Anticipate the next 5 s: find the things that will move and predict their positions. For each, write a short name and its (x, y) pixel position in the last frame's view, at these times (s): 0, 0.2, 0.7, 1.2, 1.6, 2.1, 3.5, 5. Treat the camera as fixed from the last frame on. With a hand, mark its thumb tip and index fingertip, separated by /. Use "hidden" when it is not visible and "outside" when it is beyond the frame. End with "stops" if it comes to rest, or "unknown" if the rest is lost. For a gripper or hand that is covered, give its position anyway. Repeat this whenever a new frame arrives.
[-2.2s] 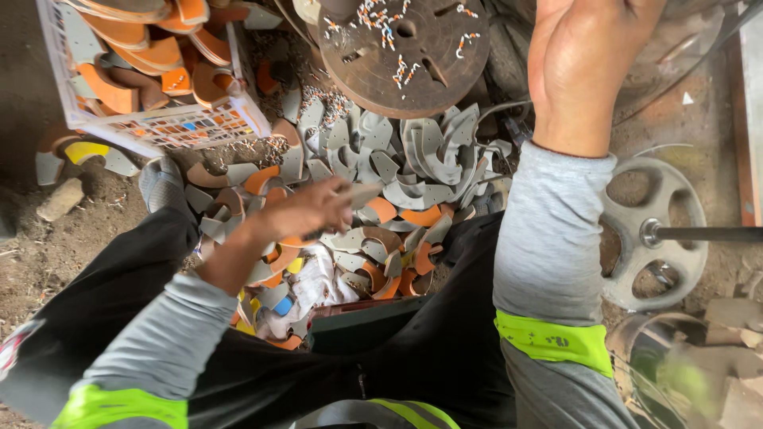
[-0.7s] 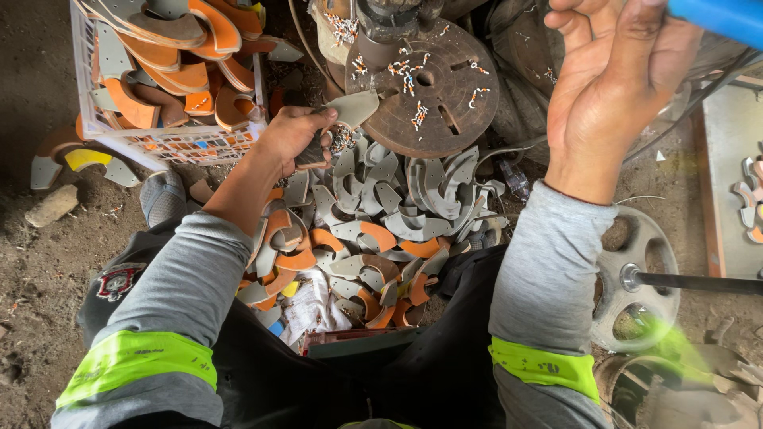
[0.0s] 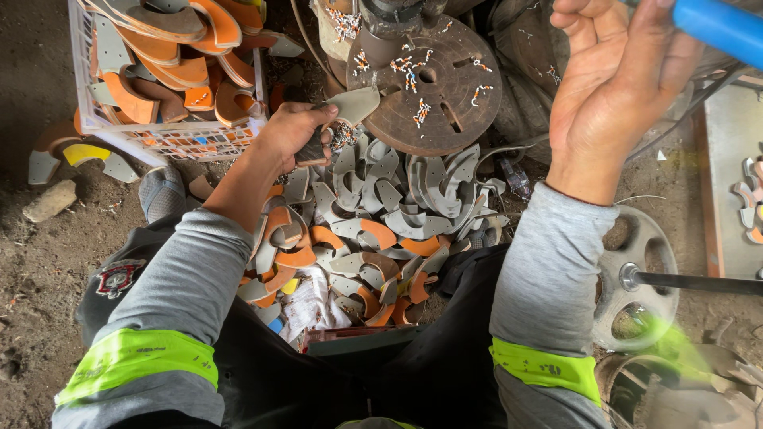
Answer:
blue drill press lever handle: (719, 26) (719, 27) (678, 77) (510, 88) (493, 74) hidden (707, 19) hidden
grey and dark brown curved piece: (339, 112) (339, 111) (339, 112) (343, 113) (342, 110) (348, 111) (357, 109) (355, 95)
left hand: (336, 109)/(334, 121) (336, 109)/(335, 120) (338, 109)/(334, 124) (339, 113)/(331, 128) (339, 113)/(334, 128) (344, 112)/(342, 122) (355, 107)/(353, 120) (350, 96)/(350, 108)
right hand: (662, 9)/outside (662, 12)/outside (644, 35)/(634, 17) (536, 111)/(519, 104) (519, 112)/(509, 91) outside (677, 2)/outside outside

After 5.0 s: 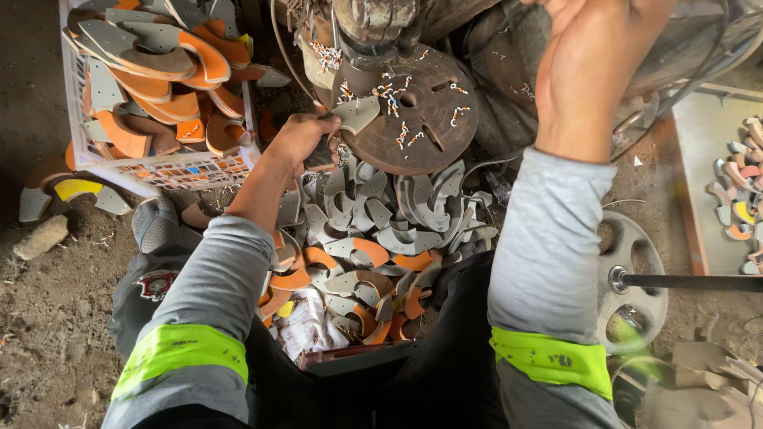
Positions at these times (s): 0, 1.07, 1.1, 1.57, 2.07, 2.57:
blue drill press lever handle: hidden (560, 112) (542, 112) (499, 108) (538, 80) (593, 39)
grey and dark brown curved piece: (342, 120) (345, 119) (346, 119) (351, 114) (338, 190) (133, 143)
left hand: (338, 121)/(338, 132) (342, 119)/(343, 129) (342, 119)/(344, 129) (346, 118)/(347, 126) (333, 184)/(336, 187) (146, 153)/(151, 148)
right hand: outside (568, 84)/(543, 93) (561, 92)/(535, 103) (533, 123)/(516, 116) outside (579, 39)/(572, 29)

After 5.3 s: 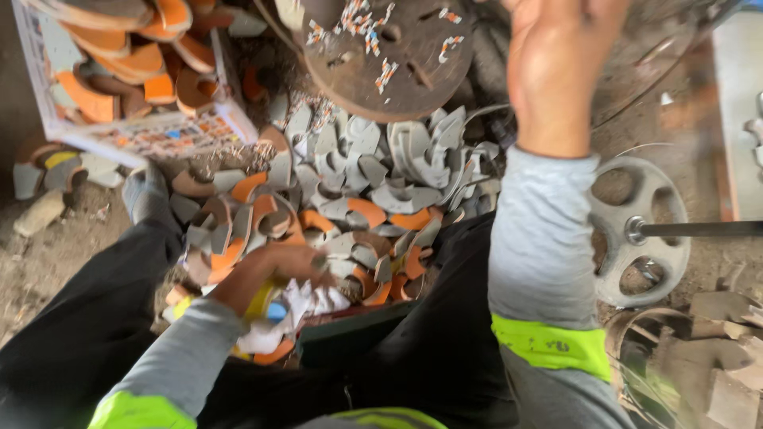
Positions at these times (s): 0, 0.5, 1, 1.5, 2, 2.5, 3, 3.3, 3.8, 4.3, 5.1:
grey and yellow curved piece: (260, 304) (274, 338) (284, 142) (300, 113) (299, 104) (296, 91) (290, 84) stops
left hand: (327, 285)/(320, 279) (306, 351)/(316, 329) (298, 143)/(298, 137) (290, 126)/(312, 110) (292, 116)/(303, 99) (297, 91)/(304, 97) (293, 84)/(296, 95) (294, 84)/(298, 91) (298, 85)/(301, 96) stops

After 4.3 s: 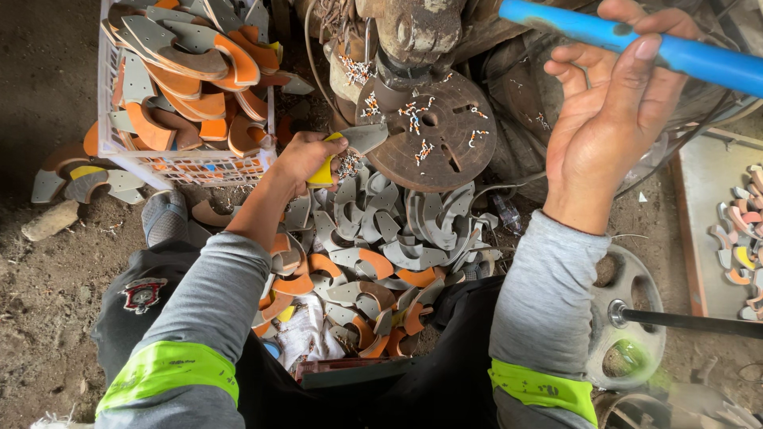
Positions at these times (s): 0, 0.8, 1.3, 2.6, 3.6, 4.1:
blue drill press lever handle: (653, 48) (652, 55) (654, 57) (509, 128) (679, 38) (667, 47)
grey and yellow curved piece: (341, 142) (343, 141) (344, 141) (347, 142) (361, 136) (362, 134)
left hand: (347, 141)/(343, 151) (347, 141)/(343, 154) (347, 140)/(345, 151) (351, 141)/(347, 151) (362, 136)/(360, 146) (362, 135)/(360, 145)
right hand: (652, 46)/(640, 38) (647, 55)/(635, 46) (647, 56)/(635, 48) (532, 150)/(514, 147) (647, 39)/(637, 20) (643, 51)/(640, 24)

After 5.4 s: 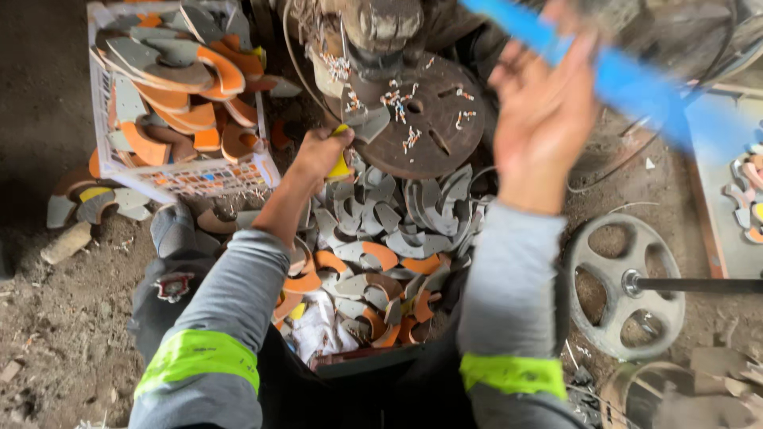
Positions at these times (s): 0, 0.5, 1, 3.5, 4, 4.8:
blue drill press lever handle: (608, 77) (616, 88) (611, 73) hidden (674, 102) (682, 90)
grey and yellow curved piece: (353, 131) (310, 201) (234, 179) (133, 195) stops
grey and orange curved piece: hidden hidden hidden (349, 251) (344, 184) (348, 152)
left hand: (351, 134)/(352, 143) (318, 199)/(313, 205) (228, 184)/(226, 182) (342, 265)/(345, 258) (330, 210)/(335, 193) (354, 153)/(357, 158)
right hand: (585, 60)/(576, 36) (592, 46)/(572, 54) (580, 43)/(573, 45) unknown

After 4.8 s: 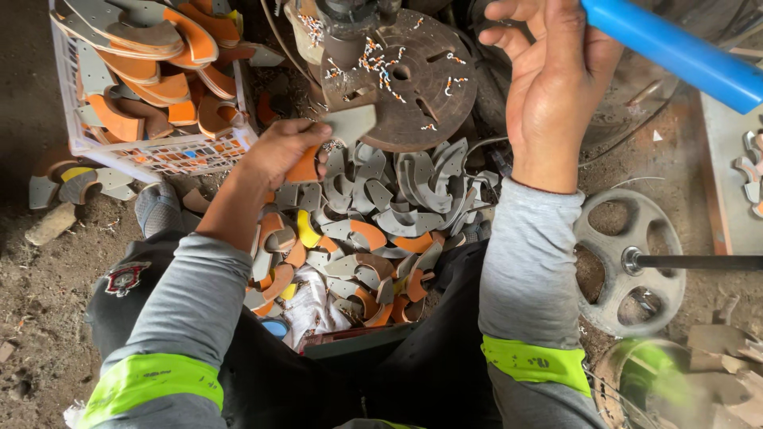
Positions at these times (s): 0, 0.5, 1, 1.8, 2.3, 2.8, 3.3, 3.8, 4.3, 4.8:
blue drill press lever handle: (668, 45) outside outside outside outside outside outside (622, 15) (503, 88) (494, 80)
grey and orange curved piece: (328, 131) (311, 125) (311, 125) (312, 125) (315, 123) (316, 124) (316, 124) (318, 124) stops
left hand: (334, 132)/(339, 137) (310, 119)/(315, 130) (312, 121)/(315, 132) (314, 122)/(314, 138) (315, 121)/(315, 136) (316, 121)/(318, 134) (316, 121)/(318, 133) (318, 122)/(317, 135) (321, 122)/(322, 134) (322, 119)/(323, 132)
right hand: outside outside outside outside outside outside outside outside (524, 85)/(503, 91) (520, 80)/(505, 71)

